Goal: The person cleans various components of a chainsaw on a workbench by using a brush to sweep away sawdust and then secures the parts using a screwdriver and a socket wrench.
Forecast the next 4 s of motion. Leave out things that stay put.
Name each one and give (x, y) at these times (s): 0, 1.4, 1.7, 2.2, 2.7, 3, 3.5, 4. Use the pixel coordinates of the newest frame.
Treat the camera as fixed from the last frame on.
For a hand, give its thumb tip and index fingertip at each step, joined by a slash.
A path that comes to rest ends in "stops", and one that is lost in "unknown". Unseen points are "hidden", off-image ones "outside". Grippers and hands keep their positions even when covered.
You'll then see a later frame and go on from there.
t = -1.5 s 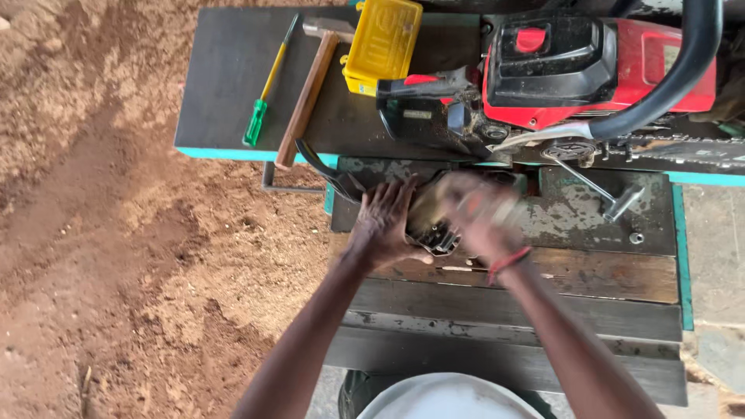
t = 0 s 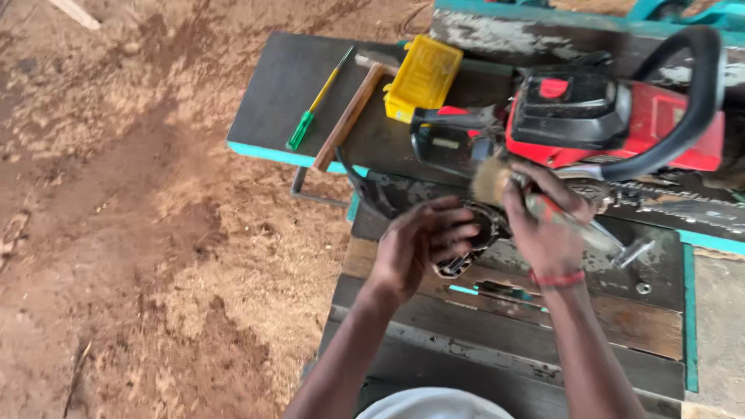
black chainsaw clutch cover with hand guard: (460, 239) (441, 251) (455, 240) (394, 201) (383, 195) (382, 199) (384, 201) (382, 190)
paintbrush with orange and grey handle: (545, 207) (558, 258) (591, 277) (636, 278) (613, 269) (613, 275) (606, 275) (609, 269)
left hand: (427, 210)/(449, 197) (453, 253)/(426, 213) (483, 289)/(466, 197) (435, 221)/(378, 167) (418, 226)/(370, 171) (422, 223)/(376, 171) (423, 220)/(373, 174) (421, 213)/(373, 166)
right hand: (495, 203)/(503, 191) (548, 233)/(529, 221) (553, 248)/(559, 235) (610, 243)/(619, 233) (582, 240)/(594, 225) (582, 238)/(593, 225) (562, 238)/(574, 220) (577, 234)/(587, 220)

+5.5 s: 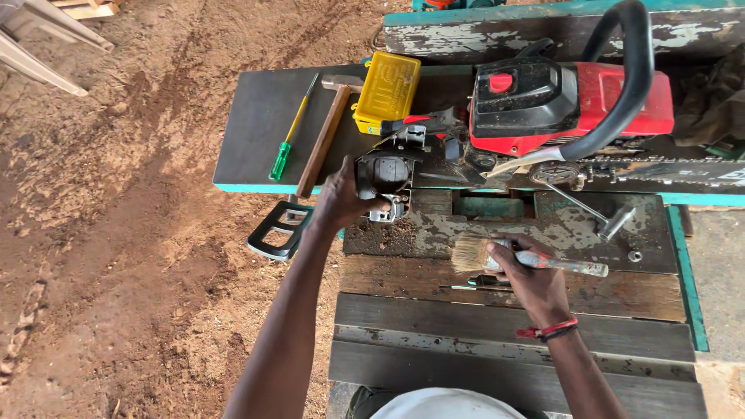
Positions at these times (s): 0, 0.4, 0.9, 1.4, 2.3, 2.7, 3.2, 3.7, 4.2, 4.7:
black chainsaw clutch cover with hand guard: (378, 184) (373, 193) (366, 205) (367, 198) (367, 191) (365, 196) (370, 200) (368, 200) (374, 191) (373, 207)
paintbrush with orange and grey handle: (526, 260) (518, 269) (510, 273) (518, 268) (519, 265) (519, 267) (518, 269) (522, 277) (519, 266) (517, 286)
left hand: (390, 207)/(359, 157) (385, 218)/(366, 180) (375, 227)/(361, 192) (377, 224)/(368, 191) (379, 219)/(363, 190) stops
right hand: (492, 247)/(492, 239) (481, 252)/(490, 241) (474, 252)/(479, 237) (476, 249)/(483, 234) (478, 250)/(485, 233) (477, 250)/(482, 234) (479, 252)/(484, 237) stops

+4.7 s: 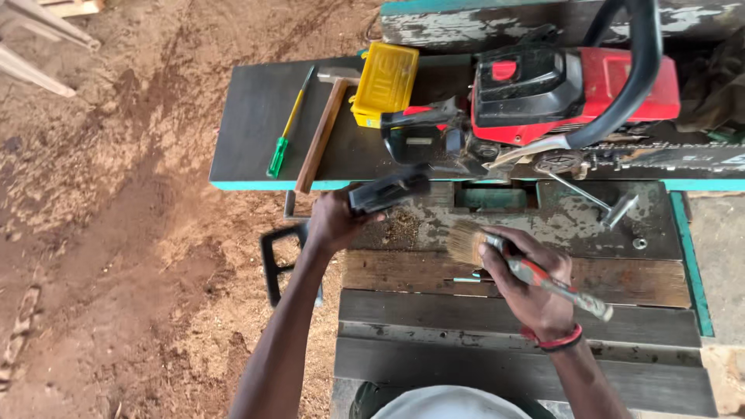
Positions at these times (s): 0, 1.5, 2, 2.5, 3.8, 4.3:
black chainsaw clutch cover with hand guard: (375, 196) (356, 183) (358, 175) (365, 177) (334, 191) (352, 163)
paintbrush with orange and grey handle: (527, 272) (583, 272) (575, 274) (567, 273) (557, 270) (554, 270)
left hand: (382, 207)/(367, 180) (369, 195)/(354, 161) (372, 195)/(357, 158) (378, 202)/(372, 167) (308, 170)/(338, 164) (376, 187)/(354, 156)
right hand: (487, 243)/(493, 224) (541, 249)/(546, 241) (533, 252)/(539, 241) (526, 251)/(533, 241) (513, 251)/(520, 238) (512, 250)/(518, 239)

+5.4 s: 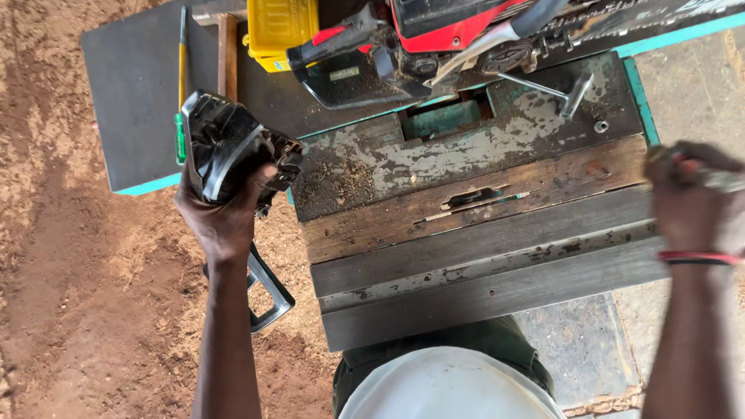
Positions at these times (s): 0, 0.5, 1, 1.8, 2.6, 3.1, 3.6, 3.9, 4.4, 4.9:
black chainsaw clutch cover with hand guard: (239, 157) (178, 162) (70, 160) (84, 150) (139, 136) (158, 142) (186, 157) (209, 163) (213, 183) (272, 169)
paintbrush with orange and grey handle: (704, 175) (530, 186) (355, 160) (370, 216) (375, 245) (424, 234) (511, 247) (299, 315) (600, 255) (581, 297)
left hand: (272, 172)/(227, 136) (253, 180)/(213, 148) (200, 172)/(164, 150) (217, 163)/(186, 142) (269, 149)/(238, 139) (283, 153)/(252, 145) (291, 163)/(259, 153) (299, 167)/(268, 150) (294, 174)/(266, 164) (327, 177)/(305, 159)
right hand: (653, 167)/(655, 171) (522, 162)/(524, 157) (354, 147)/(353, 147) (391, 194)/(381, 200) (390, 226)/(384, 220) (446, 213)/(424, 196) (514, 235)/(494, 225) (333, 324)/(335, 307) (572, 266)/(559, 261) (551, 297)/(547, 290)

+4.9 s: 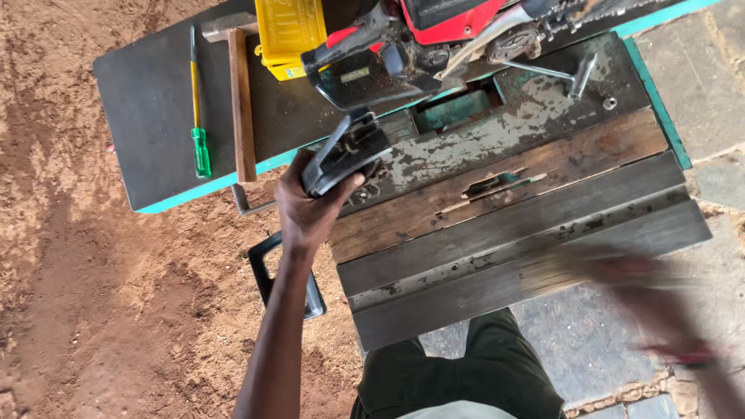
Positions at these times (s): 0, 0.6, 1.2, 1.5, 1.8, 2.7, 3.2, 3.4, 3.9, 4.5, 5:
black chainsaw clutch cover with hand guard: (343, 157) (391, 179) (339, 131) (338, 129) (350, 136) (362, 180) (362, 180) (362, 180) (381, 192) (381, 203) (383, 198)
paintbrush with orange and grey handle: (605, 270) (622, 180) (593, 149) (574, 146) (532, 156) (503, 165) stops
green-handled screwdriver with yellow shaft: (197, 102) (197, 102) (197, 102) (197, 102) (197, 102) (203, 94) (290, 98) (336, 96) (470, 82) (369, 88) (369, 87)
left hand: (362, 174)/(337, 160) (380, 146)/(358, 142) (326, 171)/(310, 145) (325, 141)/(297, 129) (316, 135)/(304, 130) (219, 139)/(198, 140) (333, 150)/(344, 136) (399, 169)/(401, 159) (363, 189)/(332, 157) (394, 137)/(393, 123) (392, 133)/(390, 122)
right hand: (575, 274)/(570, 268) (587, 171)/(585, 162) (567, 146)/(571, 116) (549, 147)/(547, 120) (534, 138)/(528, 153) (442, 160)/(442, 144) (362, 149)/(360, 132) (386, 143)/(384, 141) (506, 82)/(517, 57) (341, 67)/(348, 26) (339, 66)/(347, 25)

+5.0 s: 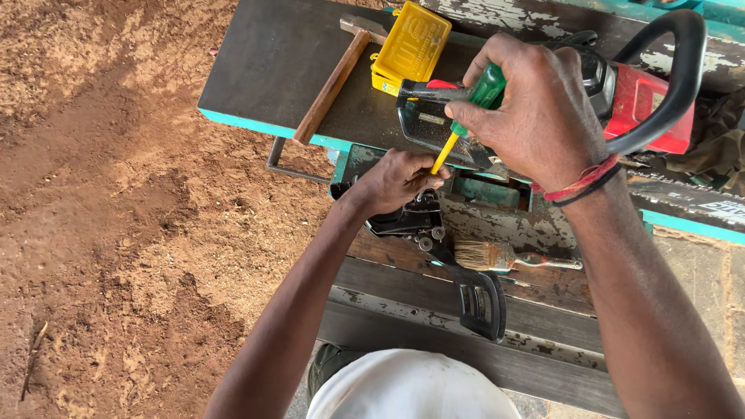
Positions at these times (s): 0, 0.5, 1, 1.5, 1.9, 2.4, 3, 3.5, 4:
green-handled screwdriver with yellow shaft: (453, 139) (453, 140) (448, 153) (444, 135) (417, 92) (436, 125) (446, 175) (459, 175) (465, 179)
left hand: (444, 183)/(446, 174) (443, 184)/(447, 176) (433, 224)/(430, 178) (432, 226)/(418, 179) (429, 228)/(412, 175) (433, 189)/(439, 180) (446, 183)/(448, 173) (448, 184)/(442, 175) (456, 187)/(452, 174)
right hand: (451, 110)/(475, 89) (450, 105)/(479, 93) (490, 55)/(484, 124) (479, 44)/(485, 110) (491, 77)/(497, 125) (412, 107)/(418, 117) (472, 152)/(449, 130) (464, 159)/(461, 132) (460, 168)/(456, 136)

